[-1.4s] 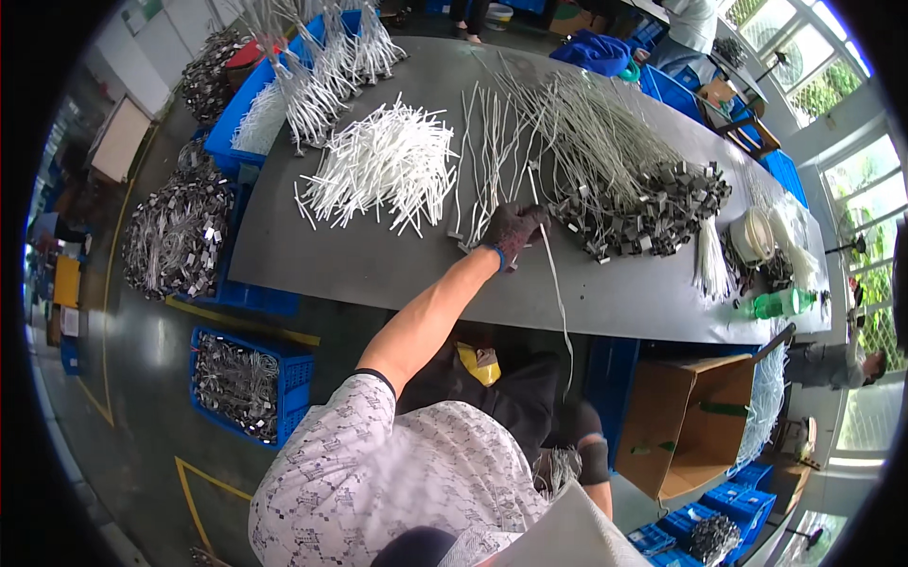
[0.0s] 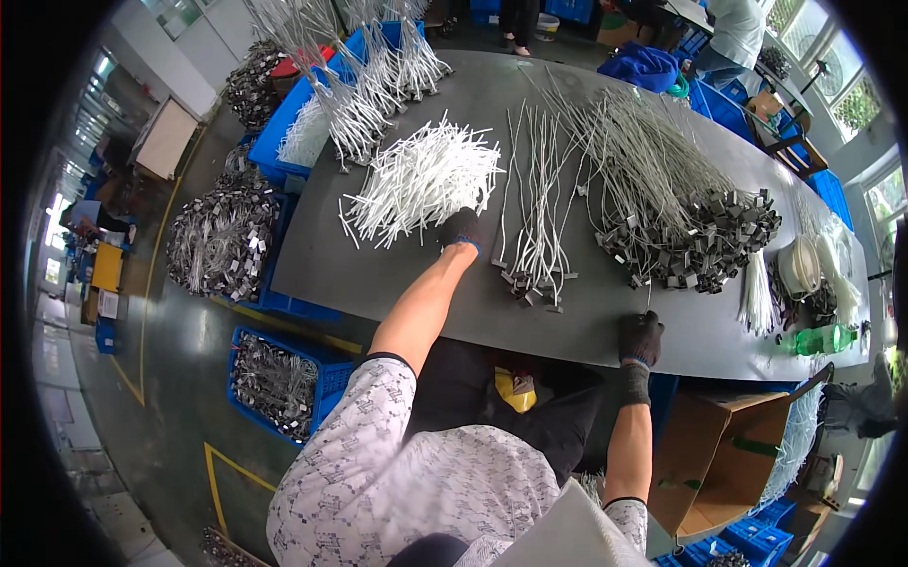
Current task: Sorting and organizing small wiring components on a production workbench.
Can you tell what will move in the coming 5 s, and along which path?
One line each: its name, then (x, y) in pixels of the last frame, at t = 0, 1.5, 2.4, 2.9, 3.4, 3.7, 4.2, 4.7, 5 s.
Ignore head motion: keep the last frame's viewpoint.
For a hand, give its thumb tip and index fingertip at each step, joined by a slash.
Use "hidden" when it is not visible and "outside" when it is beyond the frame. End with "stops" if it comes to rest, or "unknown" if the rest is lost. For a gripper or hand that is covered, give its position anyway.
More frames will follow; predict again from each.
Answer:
wire with metal end bracket: (650, 291) (620, 378) (591, 342) (589, 332) (605, 233) (582, 221) hidden hidden hidden
white sleeve tube: hidden hidden (531, 197) (565, 232) (598, 319) (575, 298) hidden hidden hidden
left hand: (474, 222)/(470, 224) (452, 272)/(450, 272) (553, 224)/(556, 222) (569, 261)/(570, 263) (602, 336)/(592, 342) (582, 312)/(569, 319) (469, 239)/(465, 236) (474, 250)/(476, 256) (481, 250)/(482, 259)
right hand: (635, 315)/(646, 318) (590, 479)/(590, 479) (599, 434)/(602, 432) (586, 440)/(590, 435) (616, 342)/(596, 337) (592, 312)/(572, 314) (642, 281)/(649, 275) (638, 286)/(645, 284) (644, 311)/(651, 311)

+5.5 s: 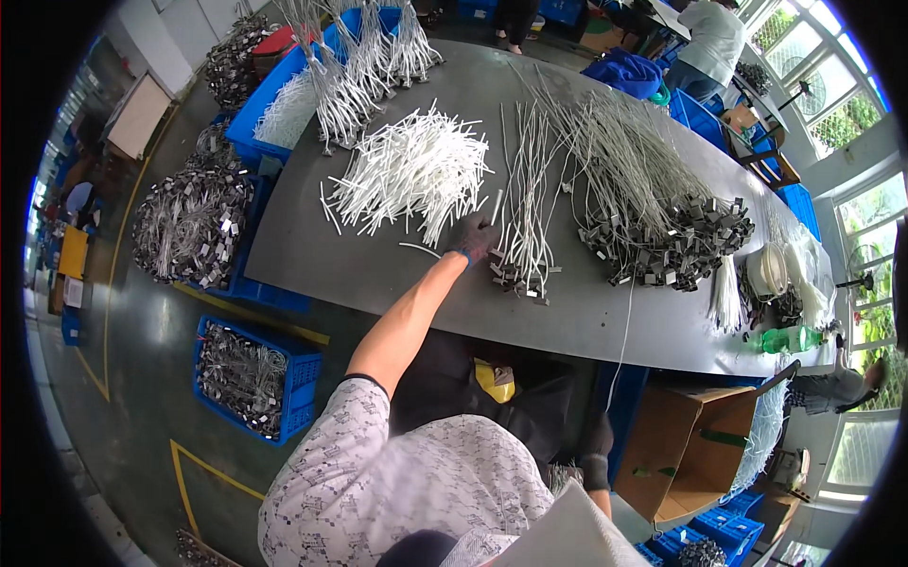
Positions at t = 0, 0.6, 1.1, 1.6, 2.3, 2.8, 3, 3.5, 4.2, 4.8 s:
wire with metal end bracket: (624, 347) (572, 328) (579, 331) (566, 201) (570, 218) (502, 183) (486, 177) stops
wire with metal end bracket: hidden hidden hidden hidden hidden hidden (616, 273) (615, 284) (579, 328) (560, 347)
white sleeve tube: (497, 207) (533, 217) (562, 227) (570, 300) (575, 292) (502, 223) (495, 223) stops
left hand: (494, 232)/(492, 232) (552, 237)/(554, 239) (579, 258)/(576, 267) (569, 327)/(563, 323) (570, 320)/(563, 319) (497, 230)/(488, 233) (481, 225)/(471, 226) (466, 229)/(463, 229) (538, 262)/(539, 266) (556, 251)/(556, 263)
right hand: (589, 422)/(593, 413) (569, 428)/(571, 424) (567, 428)/(568, 430) (597, 318)/(581, 311) (550, 330)/(570, 304) (613, 282)/(625, 270) (608, 284)/(622, 276) (604, 312)/(602, 312) (568, 435)/(569, 433) (573, 435)/(572, 431)

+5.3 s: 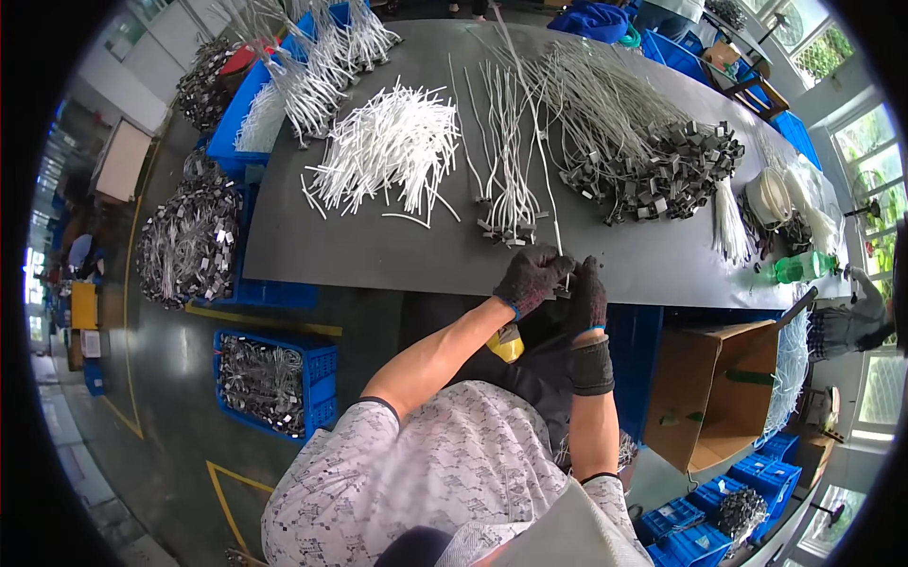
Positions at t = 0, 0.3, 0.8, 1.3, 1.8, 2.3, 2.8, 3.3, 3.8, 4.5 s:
wire with metal end bracket: hidden hidden (610, 214) (617, 217) (617, 284) (591, 269) (553, 274) (549, 136) hidden hidden
white sleeve tube: (558, 241) (543, 228) hidden hidden hidden hidden hidden hidden hidden hidden
white sleeve tube: hidden hidden hidden hidden (446, 213) (525, 179) (468, 146) (563, 241) hidden hidden
left hand: (571, 263)/(570, 266) (555, 254)/(550, 259) (457, 201)/(448, 208) (454, 213)/(449, 212) (445, 223)/(442, 228) (534, 203)/(535, 204) (495, 170)/(499, 169) (565, 272)/(558, 269) (494, 204)/(483, 212) (428, 219)/(420, 221)
right hand: (581, 266)/(566, 262) (563, 256)/(562, 248) (601, 231)/(608, 236) (612, 243)/(621, 246) (601, 395)/(605, 391) (587, 365)/(588, 364) (586, 373)/(588, 371) (577, 264)/(582, 245) (605, 215)/(626, 209) (600, 281)/(597, 277)

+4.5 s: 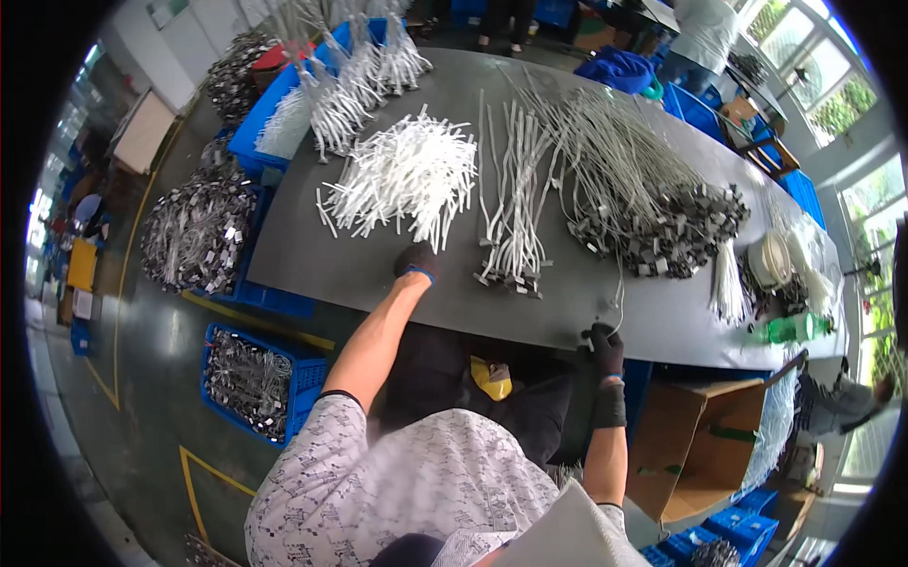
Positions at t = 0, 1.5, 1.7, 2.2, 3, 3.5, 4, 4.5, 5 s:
wire with metal end bracket: (621, 291) (554, 330) (549, 245) (522, 212) hidden hidden hidden hidden hidden
wire with metal end bracket: hidden hidden hidden hidden (614, 274) (607, 328) (560, 312) (559, 325) (544, 208)
white sleeve tube: hidden (527, 226) (554, 274) (543, 295) hidden hidden hidden hidden hidden
white sleeve tube: hidden hidden hidden hidden hidden (424, 257) (501, 209) (538, 257) (553, 290)
left hand: (436, 253)/(427, 254) (532, 238)/(533, 244) (559, 267)/(560, 276) (549, 296)/(546, 302) (447, 250)/(436, 254) (440, 261)/(439, 263) (526, 228)/(529, 232) (542, 245)/(543, 248) (558, 309)/(558, 317)
right hand: (594, 333)/(591, 328) (560, 426)/(566, 426) (571, 370)/(565, 367) (549, 323)/(555, 308) (609, 296)/(621, 297) (580, 437)/(581, 433) (565, 416)/(566, 412) (563, 436)/(565, 431) (562, 315)/(554, 308)

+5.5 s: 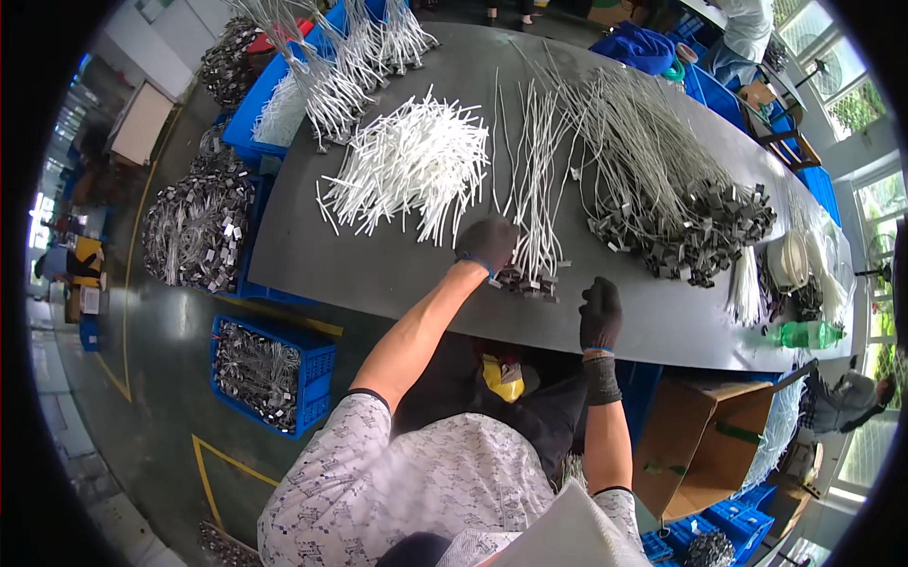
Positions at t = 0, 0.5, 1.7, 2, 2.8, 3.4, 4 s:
bundle of sleeved wires: (536, 220) (537, 200) (619, 415) (604, 262) (558, 195) (585, 226) (607, 334)
white cable tie: hidden hidden hidden hidden (728, 292) (642, 305) (596, 233)
left hand: (518, 230)/(507, 237) (540, 245)/(530, 245) (645, 270)/(637, 270) (565, 191)/(551, 169) (539, 162)/(533, 159) (563, 149)/(553, 149) (586, 230)/(589, 217)
right hand: (596, 287)/(596, 281) (543, 216)/(559, 219) (574, 333)/(581, 324) (579, 285)/(608, 255) (720, 309)/(720, 311) (612, 349)/(611, 345) (588, 259)/(585, 260)

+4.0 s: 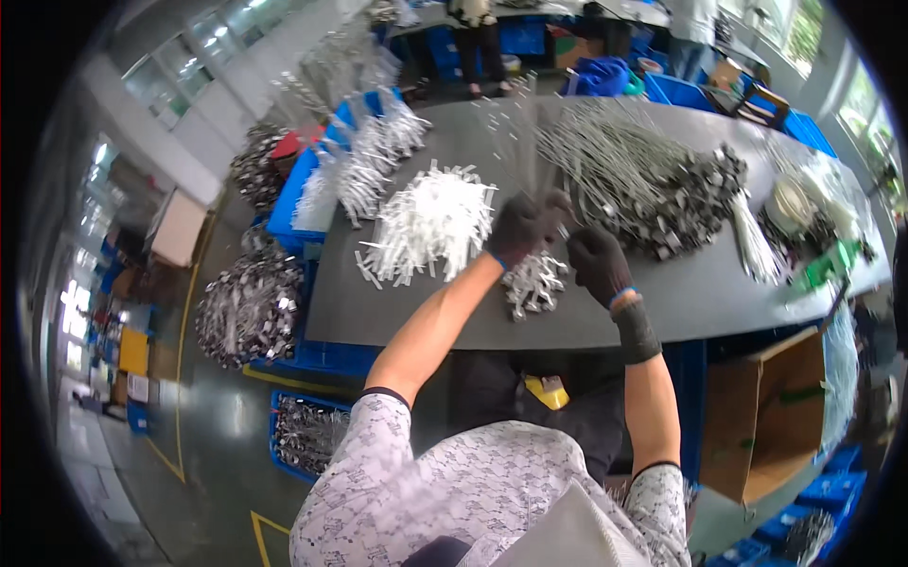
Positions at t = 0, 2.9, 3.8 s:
bundle of sleeved wires: (533, 220) (552, 230) (561, 229)
white cable tie: (570, 220) (534, 238) (517, 215)
right hand: (570, 241)/(571, 245) (568, 241)/(556, 235) (581, 212)/(579, 200)

